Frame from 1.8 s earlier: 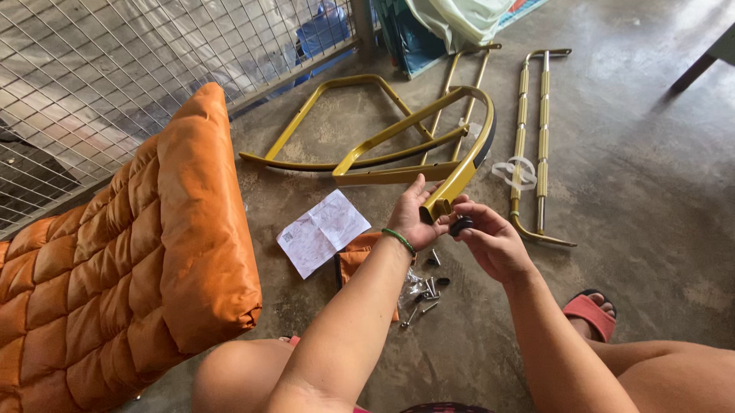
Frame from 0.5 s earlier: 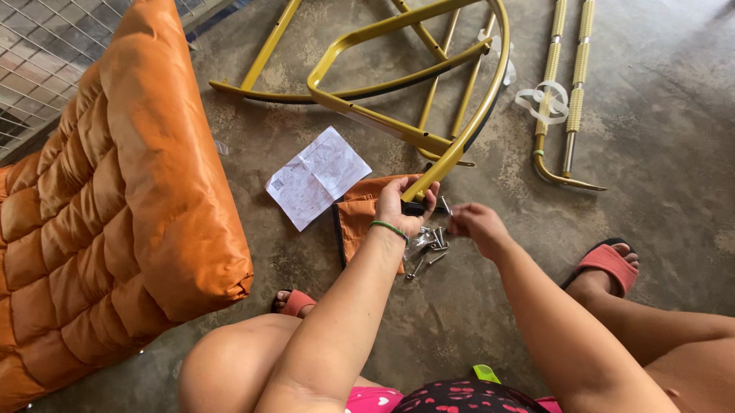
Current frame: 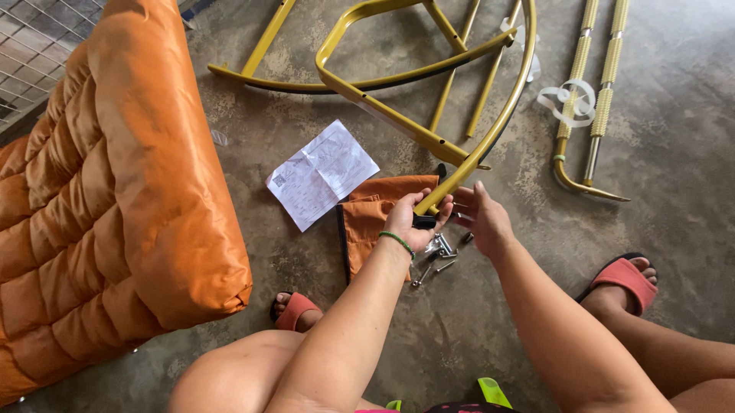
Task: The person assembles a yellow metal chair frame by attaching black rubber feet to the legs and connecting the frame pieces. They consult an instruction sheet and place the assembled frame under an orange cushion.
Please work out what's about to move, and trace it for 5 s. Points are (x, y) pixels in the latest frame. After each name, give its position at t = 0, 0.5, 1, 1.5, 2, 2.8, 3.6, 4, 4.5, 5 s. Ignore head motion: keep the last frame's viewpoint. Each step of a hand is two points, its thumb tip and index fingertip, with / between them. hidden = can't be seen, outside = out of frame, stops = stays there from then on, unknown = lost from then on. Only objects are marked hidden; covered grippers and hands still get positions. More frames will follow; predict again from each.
yellow metal rocker side frame: (442, 98) (451, 66) (437, 70) (443, 77) (447, 72) (458, 67) (482, 51) (490, 49) (480, 51) (473, 48)
large black rubber end cap: (424, 220) (413, 220) (403, 184) (400, 190) (411, 182) (426, 158) (465, 139) (471, 138) (457, 135) (455, 131)
left hand: (422, 195)/(429, 191) (389, 178)/(411, 184) (397, 169)/(382, 131) (387, 185)/(419, 149) (407, 174)/(405, 166) (422, 164)/(421, 141) (456, 146)/(463, 110) (446, 144)/(465, 117) (449, 145)/(455, 119) (447, 142)/(440, 133)
right hand: (473, 190)/(455, 195) (470, 134)/(450, 142) (452, 138)/(437, 147) (458, 131)/(440, 140) (467, 125)/(454, 134) (487, 97)/(474, 107) (501, 114)/(509, 76) (462, 149)/(487, 103) (475, 131)/(478, 105) (493, 121)/(476, 102)

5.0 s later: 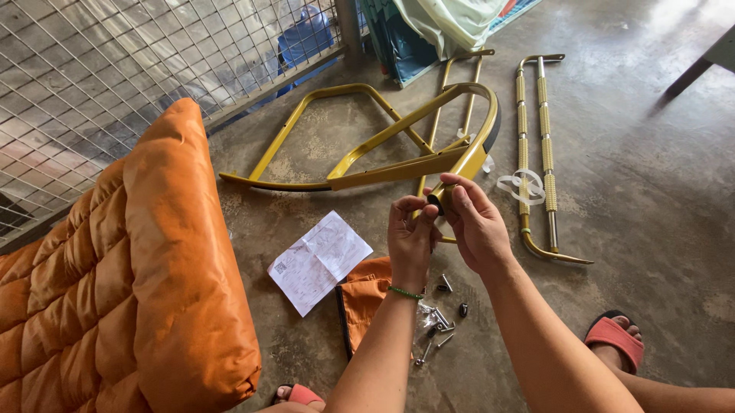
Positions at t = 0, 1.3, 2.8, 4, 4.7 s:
yellow metal rocker side frame: (439, 147) (441, 152) (480, 119) (441, 146) (440, 150)
large black rubber end cap: (434, 202) (407, 207) (432, 169) hidden (348, 183)
left hand: (430, 210)/(423, 204) (410, 205)/(406, 203) (420, 165)/(434, 145) (287, 108)/(251, 105) (258, 117)/(263, 104)
right hand: (461, 193)/(446, 181) (435, 192)/(423, 178) (436, 177)/(443, 136) (367, 162)/(351, 147) (371, 172)/(362, 156)

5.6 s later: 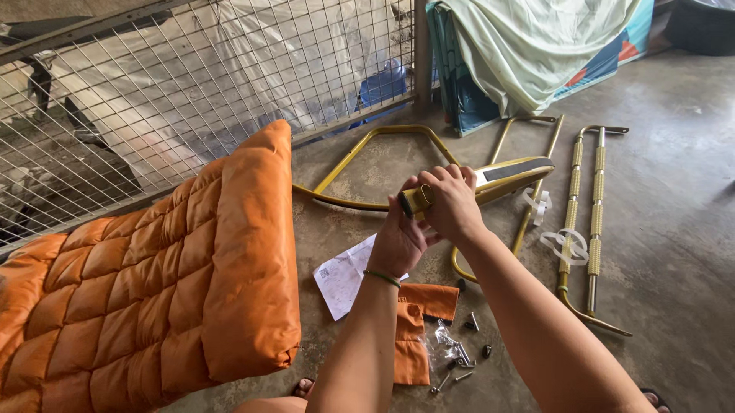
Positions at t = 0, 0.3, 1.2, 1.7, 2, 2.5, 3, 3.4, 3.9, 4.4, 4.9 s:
yellow metal rocker side frame: (485, 184) (484, 185) (468, 200) (483, 208) (477, 203) (467, 189) (480, 199) (503, 185) (496, 186) (485, 192) (486, 198)
large black rubber end cap: (404, 204) (401, 206) (385, 225) (393, 245) (392, 261) (393, 242) (413, 230) (433, 211) (431, 210) (416, 211) hidden
small black rubber foot: (469, 326) (469, 326) (469, 326) (469, 326) (474, 309) (484, 277) (496, 237) (464, 195) (461, 205) (445, 218) (453, 222)
left hand: (391, 199)/(416, 182) (387, 195)/(409, 191) (391, 214)/(403, 202) (399, 235)/(420, 216) (398, 253)/(421, 238) (401, 232)/(426, 223) (426, 215)/(439, 204) (452, 201)/(453, 191) (451, 198)/(453, 194) (427, 199)/(433, 196) (411, 201)/(436, 200)
right hand: (428, 207)/(424, 187) (419, 204)/(416, 189) (473, 233)/(482, 194) (482, 322)/(479, 316) (470, 329)/(463, 328) (471, 333)/(465, 322) (500, 242)/(505, 242) (466, 192)/(473, 190) (465, 202)/(474, 201) (446, 222)/(454, 212) (458, 226)/(464, 215)

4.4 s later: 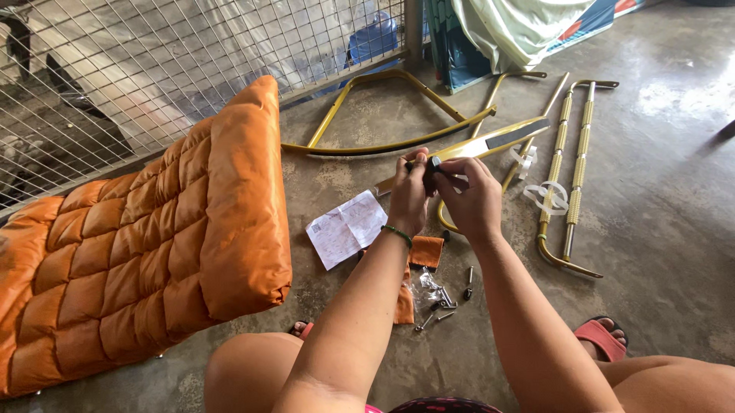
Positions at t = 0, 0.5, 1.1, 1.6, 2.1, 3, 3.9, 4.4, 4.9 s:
large black rubber end cap: (409, 168) hidden hidden (413, 178) (412, 182) (413, 178) (420, 169) (419, 176) (421, 178)
left hand: (420, 155)/(425, 153) (404, 157)/(428, 156) (419, 160)/(433, 160) (439, 167)/(427, 164) (439, 169)/(427, 168) (436, 165)/(429, 164) (443, 155)/(434, 156) (440, 162)/(433, 163) (454, 170)/(434, 163)
right hand: (437, 175)/(445, 166) (449, 179)/(454, 169) (450, 184)/(450, 172) (450, 177)/(441, 171) (463, 181)/(460, 179) (447, 175)/(426, 172) (452, 164)/(434, 168) stops

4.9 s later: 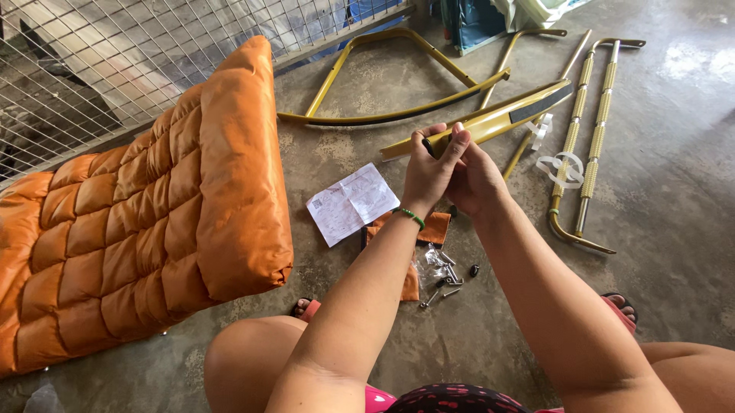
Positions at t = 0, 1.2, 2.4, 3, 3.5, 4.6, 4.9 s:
yellow metal rocker side frame: (491, 123) (491, 119) (490, 122) (457, 130) (448, 120) (474, 146) (477, 153)
large black rubber end cap: (428, 147) hidden (429, 146) (365, 153) (310, 210) (291, 217) (297, 219)
small black rubber foot: hidden (456, 144) hidden hidden hidden (297, 224) (303, 228)
left hand: (465, 138)/(442, 131) (424, 124)/(445, 124) (452, 127)/(450, 134) (359, 132)/(366, 145) (297, 200)/(312, 203) (377, 184)/(402, 179) (392, 187)/(412, 192)
right hand: (463, 126)/(442, 134) (470, 130)/(456, 164) (549, 82)/(546, 57) (524, 108)/(499, 116) (470, 100)/(464, 104) (452, 164)/(450, 162) (461, 181)/(458, 179)

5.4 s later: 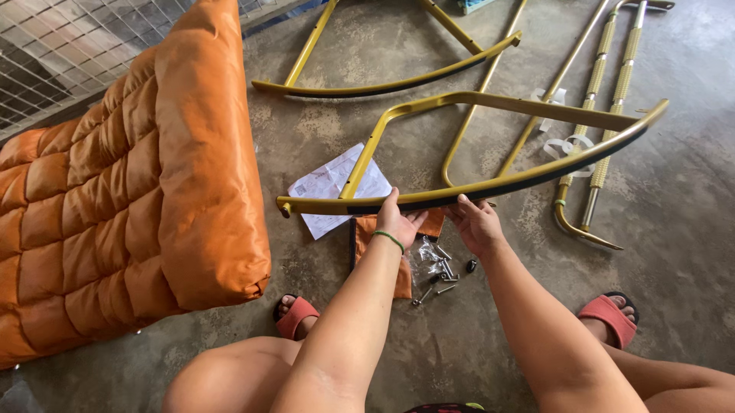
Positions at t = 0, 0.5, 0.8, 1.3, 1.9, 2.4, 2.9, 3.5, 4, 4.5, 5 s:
yellow metal rocker side frame: (482, 155) (485, 158) (472, 157) (458, 154) (461, 151) (457, 154) (463, 158) (467, 161) (482, 140) (482, 164) (473, 171)
large black rubber end cap: (278, 203) (291, 204) (291, 195) (296, 190) (312, 181) (308, 189) (319, 193) (340, 201) (364, 209) (335, 203) (322, 205)
small black rubber foot: (286, 213) (300, 212) hidden hidden hidden hidden hidden (374, 233) (378, 232) (353, 221) (333, 221)
left hand: (392, 186)/(410, 194) (292, 214)/(319, 200) (287, 207)/(313, 190) (294, 199)/(314, 185) (321, 196)/(331, 184) (312, 199)/(326, 184) (306, 197)/(338, 186) (365, 196)/(373, 208) (363, 172)/(376, 209) (333, 177)/(346, 197) (310, 192)/(326, 199)
right hand: (464, 198)/(462, 194) (477, 207)/(474, 200) (486, 208)/(480, 205) (484, 203)/(489, 206) (328, 196)/(332, 165) (321, 200)/(323, 179) (330, 209)/(332, 183) (375, 241)/(386, 226) (384, 241)/(391, 235) (386, 221)/(383, 211) (518, 193)/(512, 202)

